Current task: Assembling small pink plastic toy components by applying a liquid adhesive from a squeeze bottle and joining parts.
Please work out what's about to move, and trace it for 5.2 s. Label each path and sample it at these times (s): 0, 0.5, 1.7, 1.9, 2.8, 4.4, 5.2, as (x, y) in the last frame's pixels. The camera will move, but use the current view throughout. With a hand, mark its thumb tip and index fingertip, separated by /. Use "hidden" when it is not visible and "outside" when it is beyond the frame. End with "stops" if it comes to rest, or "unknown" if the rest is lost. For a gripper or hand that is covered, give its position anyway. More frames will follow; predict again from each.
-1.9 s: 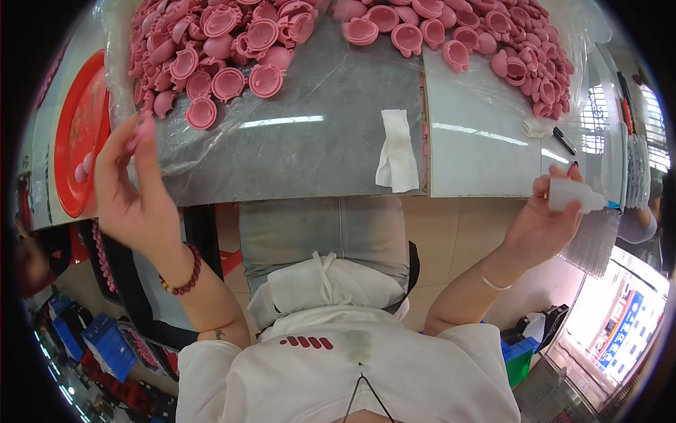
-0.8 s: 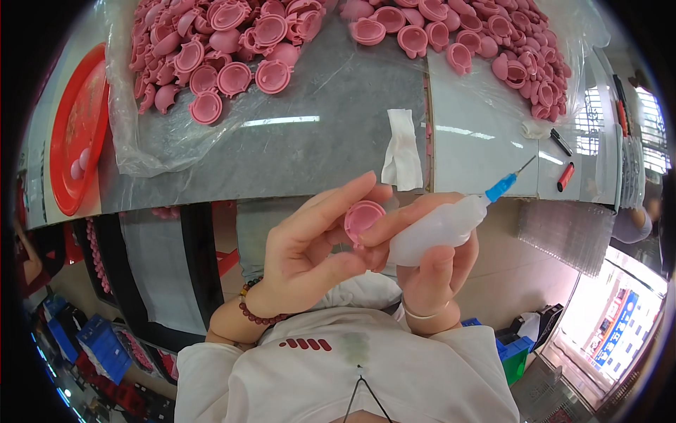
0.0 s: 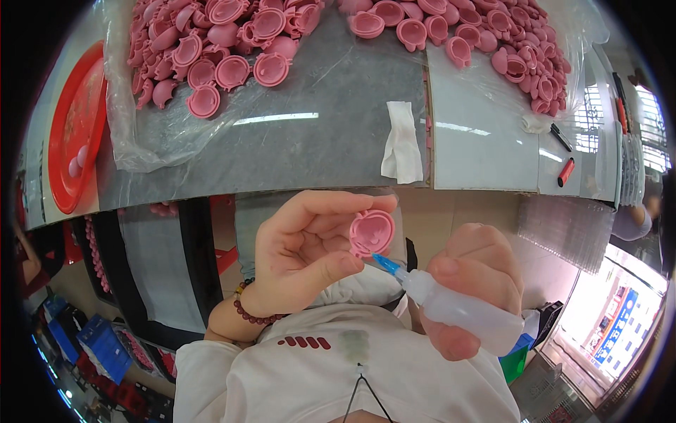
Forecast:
glue squeeze bottle with blue needle tip: (463, 311) (477, 309) (546, 202) (557, 155) (550, 149) stops
pink rimmed toy half-shell: (372, 233) (376, 236) (354, 221) (343, 229) (314, 217) (332, 227) (332, 227)
pink domed toy half-shell: (457, 51) (457, 51) (457, 51) (457, 51) (457, 51) (470, 131) (347, 235)
left hand: (365, 263)/(357, 192) (368, 269)/(363, 198) (350, 260)/(346, 199) (321, 252)/(353, 183) (328, 253)/(328, 176) (331, 271)/(333, 191) (355, 276)/(347, 202)
right hand: (445, 374)/(445, 267) (456, 369)/(455, 265) (556, 211)/(564, 182) (546, 148)/(563, 147) (482, 98)/(480, 77) (481, 140)/(490, 122) (351, 249)/(368, 222)

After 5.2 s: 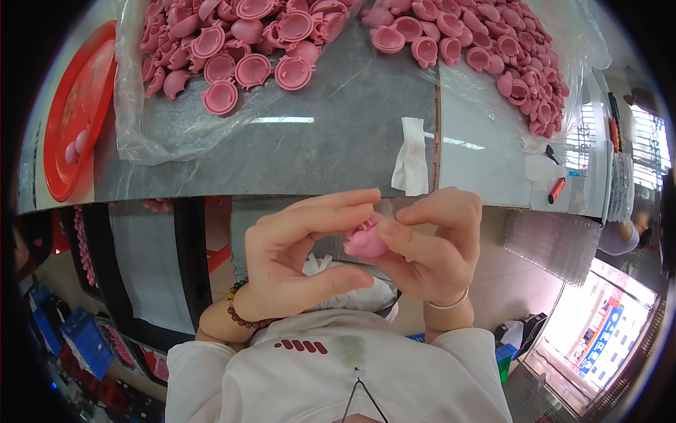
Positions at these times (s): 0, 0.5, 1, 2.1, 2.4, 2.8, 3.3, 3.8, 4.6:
glue squeeze bottle with blue needle tip: (543, 170) (543, 170) (461, 167) (470, 195) (480, 205) (470, 308) (462, 305) (471, 289) (542, 170)
pink rimmed toy half-shell: (359, 235) (324, 228) (311, 212) (103, 63) stops
pink domed toy half-shell: (369, 242) (330, 234) (316, 218) (103, 63) stops
pink rimmed toy half-shell: (221, 97) (221, 97) (221, 97) (310, 187) (343, 221) (359, 229) (364, 234) (361, 238) (337, 224)
left hand: (365, 281)/(362, 210) (334, 274)/(341, 201) (274, 225)/(331, 177) (230, 126)/(227, 104) (346, 245)/(374, 199) (343, 252)/(355, 189) (356, 260)/(357, 198) (357, 261)/(352, 201) (337, 261)/(325, 196)
right hand: (359, 256)/(380, 231) (558, 187)/(572, 189) (462, 172)/(450, 152) (472, 208)/(443, 162) (457, 212)/(470, 159) (426, 367)/(454, 257) (404, 357)/(437, 257) (427, 334)/(452, 240) (541, 176)/(555, 170)

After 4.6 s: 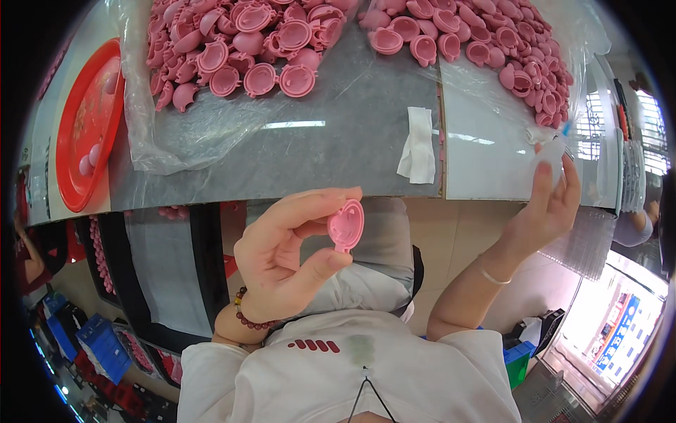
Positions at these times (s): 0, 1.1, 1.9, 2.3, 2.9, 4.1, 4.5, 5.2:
glue squeeze bottle with blue needle tip: (549, 162) (556, 155) (556, 155) (556, 155) (561, 177) (543, 205) (537, 208) (526, 241)
pink rimmed toy half-shell: (346, 225) (340, 225) (375, 233) (365, 224) (190, 194) hidden hidden hidden
pink domed toy half-shell: hidden (482, 135) (385, 237) (369, 230) (194, 196) hidden hidden hidden
pink rimmed toy half-shell: (184, 96) (184, 96) (184, 96) (184, 96) (184, 96) (189, 95) (203, 121) (348, 216)
left hand: (347, 261)/(333, 198) (332, 259)/(329, 187) (370, 265)/(373, 202) (384, 264)/(372, 200) (182, 204)/(164, 155) (190, 114)/(189, 94) (207, 126)/(200, 102) (312, 256)/(321, 174)
right hand: (550, 168)/(563, 161) (485, 146)/(491, 123) (381, 249)/(395, 226) (466, 243)/(506, 205) (553, 170)/(553, 159) (533, 206)/(537, 181) (527, 212)/(532, 184) (534, 282)/(526, 195)

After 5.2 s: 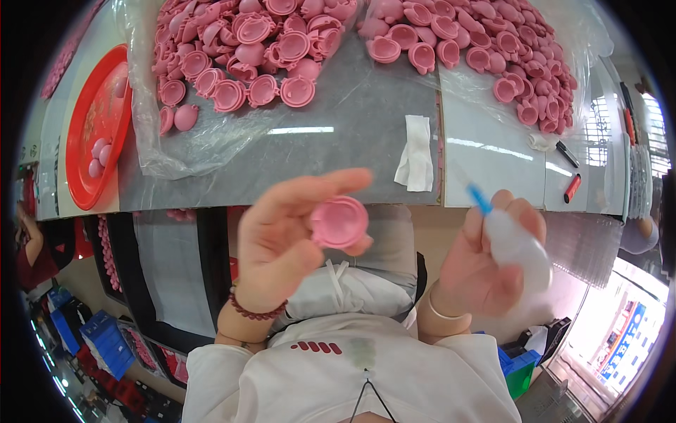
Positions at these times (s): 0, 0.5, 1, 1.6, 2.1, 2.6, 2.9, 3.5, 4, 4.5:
glue squeeze bottle with blue needle tip: (517, 250) (461, 315) (466, 304) (474, 310) (553, 173) (554, 167) stops
pink rimmed toy half-shell: (339, 222) (377, 236) (379, 241) (369, 236) (360, 231) (362, 223) (358, 229) (364, 225) (374, 229) (383, 234)
pink domed toy half-shell: (504, 90) (504, 90) (504, 90) (504, 90) (504, 90) (504, 90) (491, 114) (473, 165) (458, 207) (391, 241)
left hand: (305, 260)/(315, 182) (368, 262)/(364, 199) (372, 270)/(368, 206) (358, 275)/(353, 212) (358, 270)/(351, 202) (336, 250)/(350, 183) (338, 255)/(346, 188) (344, 251)/(350, 184) (364, 264)/(362, 199) (380, 274)/(377, 213)
right hand: (526, 291)/(520, 203) (430, 381)/(439, 269) (456, 376)/(449, 254) (473, 366)/(453, 267) (555, 181)/(569, 171) (548, 144)/(575, 132) (491, 122)/(497, 105) (484, 179)/(492, 153) (446, 217)/(464, 181) (378, 260)/(403, 221)

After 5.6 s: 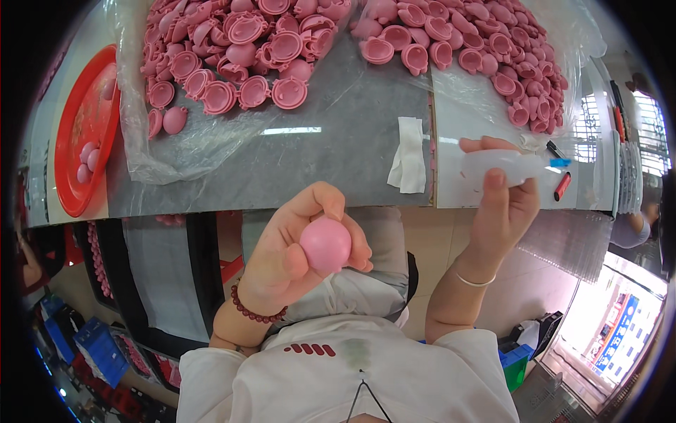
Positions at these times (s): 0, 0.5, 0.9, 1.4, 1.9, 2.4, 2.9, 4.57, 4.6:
glue squeeze bottle with blue needle tip: (502, 168) (485, 162) (486, 164) (427, 261) (434, 243) (491, 291) (464, 305) (550, 169) (550, 169)
pink rimmed toy half-shell: (325, 243) (87, 146) hidden hidden hidden hidden hidden hidden hidden
pink domed toy half-shell: (328, 249) (89, 148) hidden hidden hidden hidden hidden hidden hidden
pink rimmed toy half-shell: (154, 123) (154, 123) (154, 123) (352, 237) (367, 236) (378, 236) (376, 240) (339, 230) (339, 229)
left hand: (283, 250)/(335, 224) (108, 137)/(90, 126) (138, 125)/(125, 121) (347, 269)/(332, 244) (370, 276)/(368, 220) (375, 266)/(363, 195) (373, 268)/(364, 207) (340, 269)/(329, 197) (341, 269)/(329, 197)
right hand: (499, 163)/(492, 140) (486, 157)/(472, 139) (484, 157)/(470, 139) (420, 293)/(400, 234) (424, 274)/(400, 228) (459, 337)/(482, 242) (418, 352)/(445, 266) (552, 171)/(578, 182) (559, 176)/(587, 190)

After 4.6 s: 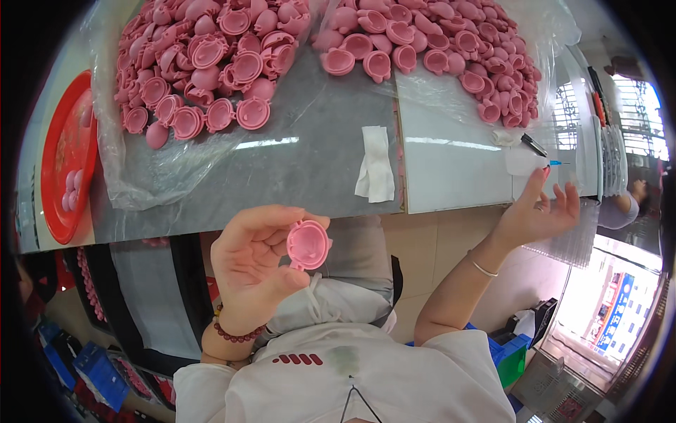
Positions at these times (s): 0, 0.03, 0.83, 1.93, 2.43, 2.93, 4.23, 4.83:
glue squeeze bottle with blue needle tip: (525, 162) (525, 162) (525, 162) (525, 162) (525, 162) (534, 169) (461, 177) (456, 181)
pink rimmed toy half-shell: (308, 244) (308, 243) (312, 250) (349, 263) (329, 250) (298, 258) (75, 137) (75, 137)
pink domed toy half-shell: hidden hidden (431, 162) (367, 262) (334, 255) (302, 260) (75, 137) (75, 137)
left hand: (312, 282)/(297, 213) (313, 282)/(297, 213) (312, 285)/(297, 219) (345, 288)/(344, 238) (351, 295)/(335, 225) (279, 283)/(325, 230) (133, 134)/(125, 121) (158, 154)/(159, 139)
right hand: (530, 164)/(558, 172) (537, 168)/(568, 179) (458, 154)/(458, 141) (353, 294)/(368, 246) (421, 268)/(451, 228) (532, 161)/(536, 155) (481, 176)/(440, 157) (476, 186)/(438, 162)

